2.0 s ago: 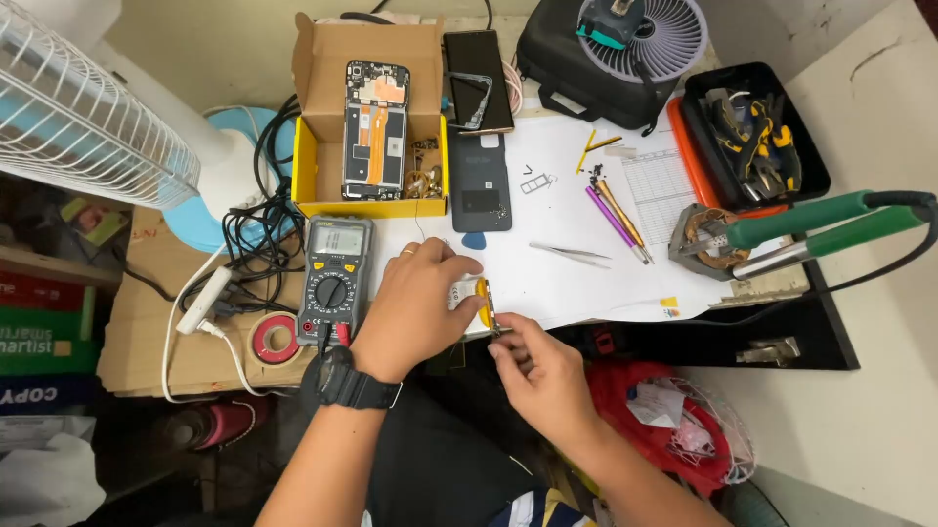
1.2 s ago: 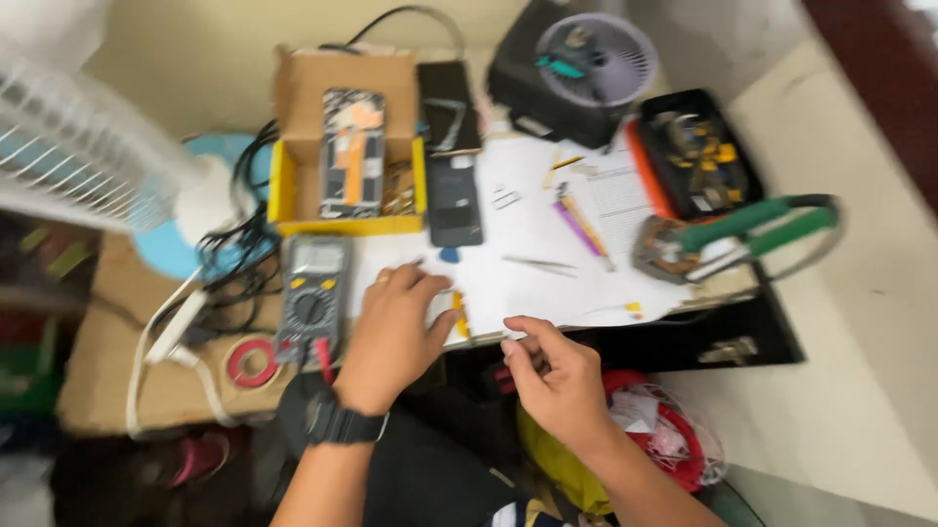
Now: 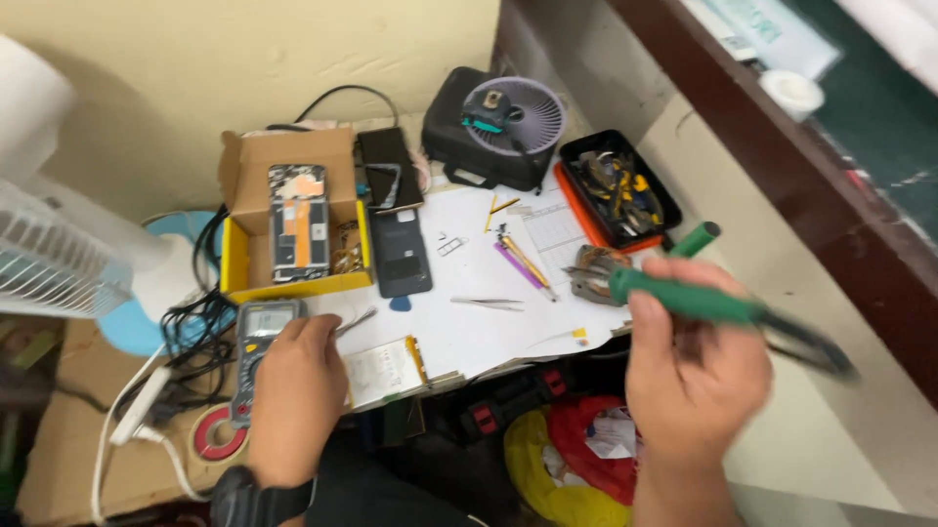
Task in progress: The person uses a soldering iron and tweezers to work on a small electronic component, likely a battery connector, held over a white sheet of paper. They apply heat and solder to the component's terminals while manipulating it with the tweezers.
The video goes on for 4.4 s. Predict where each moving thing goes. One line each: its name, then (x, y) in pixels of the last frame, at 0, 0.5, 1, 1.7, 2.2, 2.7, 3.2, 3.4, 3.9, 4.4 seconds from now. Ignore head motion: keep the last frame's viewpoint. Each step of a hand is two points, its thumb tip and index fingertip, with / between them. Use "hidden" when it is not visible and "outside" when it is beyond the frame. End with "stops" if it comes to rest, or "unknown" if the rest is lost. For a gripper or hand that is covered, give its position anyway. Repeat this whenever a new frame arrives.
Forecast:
green corded soldering iron: (660, 293) (590, 306) (573, 304) (547, 291) stops
metal tweezers: (488, 303) (491, 303) (416, 248) (442, 251) (451, 248) stops
left hand: (326, 341)/(337, 321) (454, 310)/(457, 304) (413, 241)/(412, 245) (450, 262)/(455, 253) stops
right hand: (640, 294)/(670, 268) (596, 328)/(607, 309) (581, 305)/(583, 300) (543, 299)/(552, 285) stops

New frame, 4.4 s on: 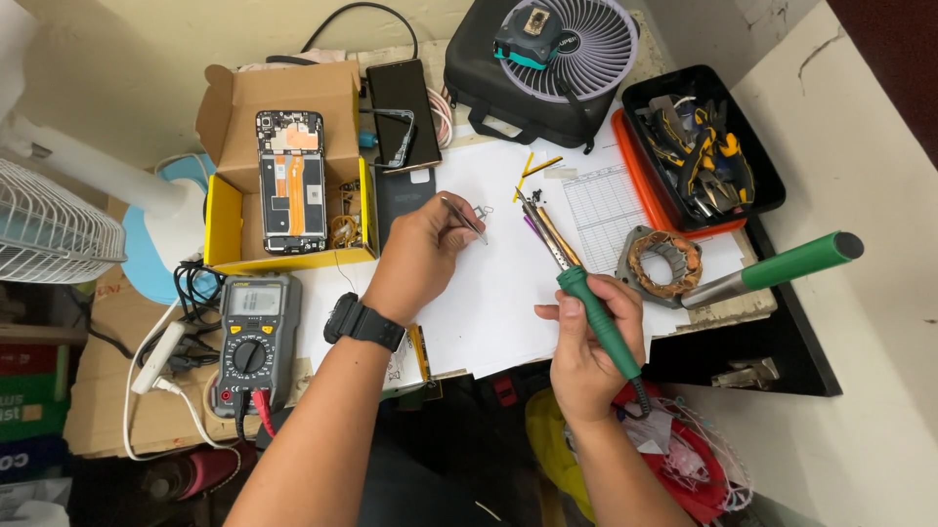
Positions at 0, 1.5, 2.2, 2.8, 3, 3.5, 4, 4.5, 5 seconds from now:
green corded soldering iron: (577, 285) (573, 284) (563, 299) (554, 356) (553, 350) (551, 343) (548, 347) (540, 349) (531, 350)
metal tweezers: (465, 218) (463, 221) (358, 354) (373, 365) (376, 364) (381, 364) (377, 365) stops
left hand: (471, 232)/(472, 224) (468, 229)/(469, 224) (369, 354)/(367, 347) (381, 368)/(383, 356) (384, 363)/(384, 356) (389, 365)/(391, 355) (388, 364)/(386, 352) stops
right hand: (575, 299)/(591, 283) (571, 296)/(586, 280) (565, 308)/(578, 290) (566, 350)/(563, 344) (563, 337)/(564, 340) (561, 331)/(562, 337) (555, 332)/(558, 339) (547, 334)/(550, 339) (533, 335)/(534, 340)

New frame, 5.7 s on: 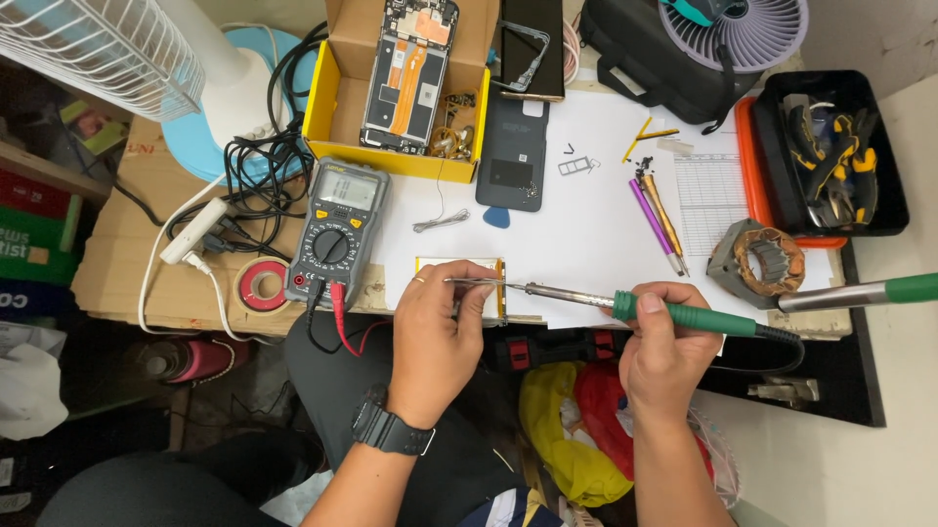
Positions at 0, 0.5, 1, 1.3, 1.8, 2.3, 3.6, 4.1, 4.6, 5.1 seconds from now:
green corded soldering iron: (633, 307) (633, 308) (635, 308) (635, 308) (636, 307) (637, 307) (650, 301) (609, 297) (569, 315) (560, 328)
metal tweezers: (471, 281) (472, 280) (470, 279) (473, 279) (469, 278) (472, 280) (485, 274) (449, 269) (427, 285) (442, 272)
left hand: (483, 283)/(487, 273) (481, 283)/(486, 273) (479, 282)/(483, 270) (480, 282)/(485, 272) (480, 281)/(484, 272) (477, 283)/(484, 271) (497, 281)/(496, 266) (472, 275)/(465, 263) (447, 293)/(441, 278) (458, 317)/(440, 309)
right hand: (648, 291)/(640, 300) (650, 292)/(642, 300) (650, 292)/(642, 299) (649, 292)/(642, 299) (651, 292)/(644, 299) (654, 292)/(645, 301) (676, 291)/(668, 292) (564, 325)/(589, 307) (509, 337)/(543, 320) (501, 341)/(530, 345)

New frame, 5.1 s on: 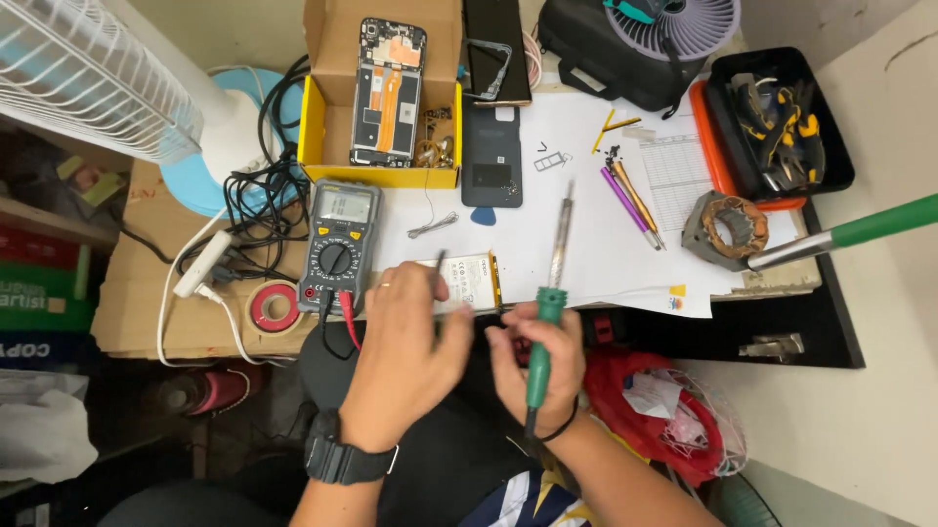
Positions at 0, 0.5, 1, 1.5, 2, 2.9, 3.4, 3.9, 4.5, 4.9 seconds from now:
green corded soldering iron: (550, 309) (581, 300) (590, 288) (589, 279) (589, 272) (613, 228) (609, 234) stops
metal tweezers: (438, 271) (454, 268) (452, 299) (457, 292) (462, 296) (485, 262) stops
white phone battery with yellow edge: (459, 284) (466, 289) (468, 302) (468, 291) stops
left hand: (457, 309)/(440, 304) (438, 331)/(442, 287) (497, 334)/(444, 327) (504, 320)/(450, 322) (522, 330)/(448, 321) (495, 261)/(499, 255) (490, 260)/(491, 256) stops
right hand: (499, 328)/(524, 326) (539, 322)/(556, 319) (547, 308)/(565, 307) (550, 301)/(563, 295) (557, 296)/(567, 292) (603, 253)/(605, 236) stops

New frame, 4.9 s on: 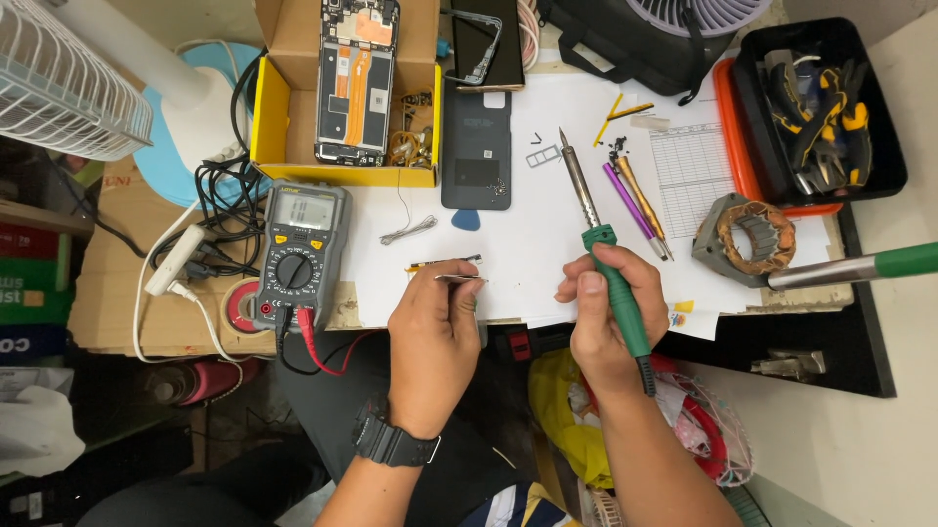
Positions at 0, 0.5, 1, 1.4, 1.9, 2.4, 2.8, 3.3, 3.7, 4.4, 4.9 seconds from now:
green corded soldering iron: (601, 243) (602, 244) (600, 244) (599, 245) (594, 246) (596, 248) (594, 248) (611, 241) (599, 233) (543, 167) (516, 162)
metal tweezers: (460, 278) (461, 279) (461, 278) (451, 277) (384, 256) (410, 239) (411, 257) (394, 252) stops
left hand: (469, 276)/(471, 275) (471, 276)/(471, 277) (470, 276)/(471, 279) (463, 275)/(465, 276) (398, 251)/(399, 256) (425, 238)/(426, 238) (416, 255)/(419, 254) (401, 251)/(408, 257) stops
right hand: (594, 273)/(597, 253) (593, 273)/(596, 252) (593, 273)/(596, 253) (593, 273)/(593, 253) (586, 274)/(589, 254) (586, 275)/(587, 256) (585, 277)/(588, 256) (620, 255)/(628, 230) (623, 219)/(612, 220) (547, 141)/(542, 160) (520, 134)/(515, 154)

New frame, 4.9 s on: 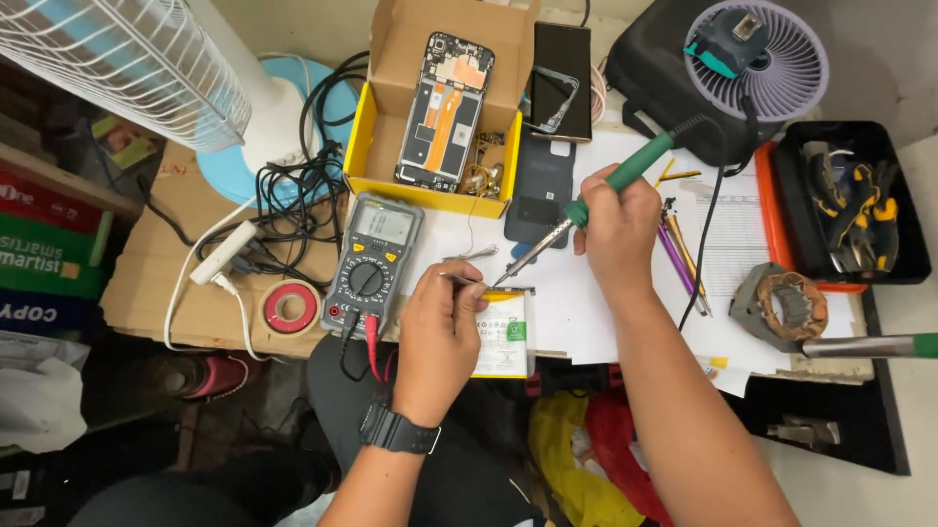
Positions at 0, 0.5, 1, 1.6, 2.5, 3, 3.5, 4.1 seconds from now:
right hand: (590, 185)/(581, 201) (588, 186)/(578, 201) (588, 186)/(576, 201) (584, 186)/(575, 191) (583, 198)/(591, 170) (580, 191)/(589, 174) (575, 181)/(581, 166) (573, 180)/(576, 158)

